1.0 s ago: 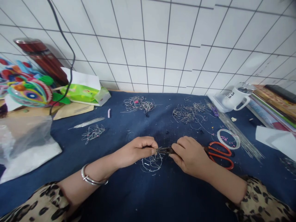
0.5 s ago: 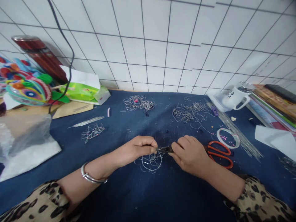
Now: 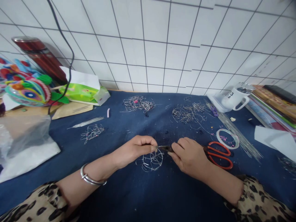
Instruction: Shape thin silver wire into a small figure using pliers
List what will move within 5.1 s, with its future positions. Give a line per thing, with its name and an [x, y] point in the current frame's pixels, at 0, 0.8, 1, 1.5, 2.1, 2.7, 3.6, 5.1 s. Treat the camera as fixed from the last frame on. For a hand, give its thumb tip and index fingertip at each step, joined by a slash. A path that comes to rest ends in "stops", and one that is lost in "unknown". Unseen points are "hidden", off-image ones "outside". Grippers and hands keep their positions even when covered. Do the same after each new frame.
small silver wire figure: [152, 159] [157, 151] [158, 150] [158, 150] [158, 150] [159, 151] [160, 151] [157, 155]
left hand: [157, 148]/[157, 152] [154, 144]/[157, 148] [155, 145]/[157, 148] [154, 145]/[158, 147] [153, 146]/[159, 145] [154, 146]/[158, 147] [155, 147]/[159, 149] [156, 147]/[158, 152]

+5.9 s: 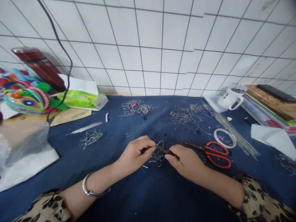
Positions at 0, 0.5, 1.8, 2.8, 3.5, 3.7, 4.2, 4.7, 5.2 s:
small silver wire figure: [156, 155] [155, 156] [152, 163] [154, 157] [151, 161] [151, 161] [152, 158] [152, 162] [151, 164]
yellow-handled needle-nose pliers: [169, 152] [171, 150] [170, 152] [171, 152] [169, 152] [169, 152] [174, 148] [172, 151] [171, 152]
left hand: [154, 148]/[157, 151] [155, 147]/[157, 151] [155, 151]/[154, 158] [155, 146]/[155, 153] [155, 149]/[154, 155] [155, 151]/[153, 156] [153, 147]/[153, 153] [155, 151]/[155, 158] [155, 152]/[156, 159]
right hand: [168, 156]/[173, 160] [171, 153]/[175, 152] [170, 154]/[173, 150] [169, 155]/[173, 155] [169, 156]/[173, 155] [169, 155]/[172, 154] [173, 151]/[176, 149] [173, 153]/[175, 149] [172, 155]/[174, 151]

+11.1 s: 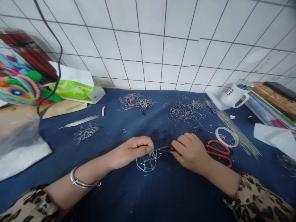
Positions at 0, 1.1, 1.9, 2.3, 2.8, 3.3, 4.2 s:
small silver wire figure: [147, 161] [152, 159] [153, 160] [154, 165] [155, 166] [156, 166] [153, 159]
left hand: [151, 148]/[150, 155] [155, 151]/[154, 148] [156, 154]/[155, 152] [157, 158]/[154, 154] [157, 161]/[159, 158] [159, 160]/[161, 159] [157, 148]/[156, 151]
right hand: [173, 150]/[174, 146] [173, 149]/[174, 148] [172, 148]/[174, 149] [163, 160]/[162, 155] [164, 155]/[165, 155] [164, 156]/[164, 154] [165, 153]/[166, 156]

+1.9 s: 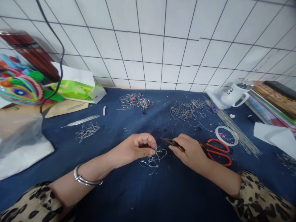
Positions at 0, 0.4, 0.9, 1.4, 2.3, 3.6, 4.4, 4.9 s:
small silver wire figure: [153, 158] [154, 162] [155, 163] [156, 164] [154, 157] [158, 153] [159, 152] [161, 152]
yellow-handled needle-nose pliers: [174, 144] [168, 150] [169, 147] [168, 146] [170, 146] [172, 140] stops
left hand: [156, 152]/[155, 150] [157, 156]/[154, 151] [158, 158]/[159, 155] [159, 158]/[162, 157] [157, 146]/[157, 149] [156, 140]/[156, 144] [154, 143]/[154, 147] [155, 145]/[155, 148]
right hand: [172, 146]/[174, 147] [163, 158]/[162, 153] [165, 153]/[165, 153] [164, 153]/[164, 152] [165, 151]/[166, 154] [166, 149]/[168, 147] stops

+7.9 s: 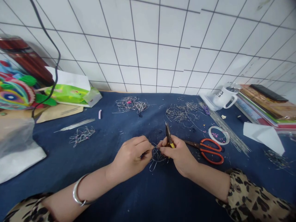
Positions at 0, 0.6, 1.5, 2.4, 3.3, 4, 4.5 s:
left hand: [150, 149]/[151, 153] [154, 149]/[156, 152] [152, 144]/[154, 146] [151, 146]/[152, 148] [151, 147]/[153, 151] [152, 148]/[157, 150] [152, 141]/[154, 142]
right hand: [161, 149]/[164, 145] [161, 147]/[165, 146] [169, 138]/[168, 135] [162, 148]/[162, 152] [160, 150]/[161, 155] [160, 148]/[159, 151] [161, 146]/[162, 151]

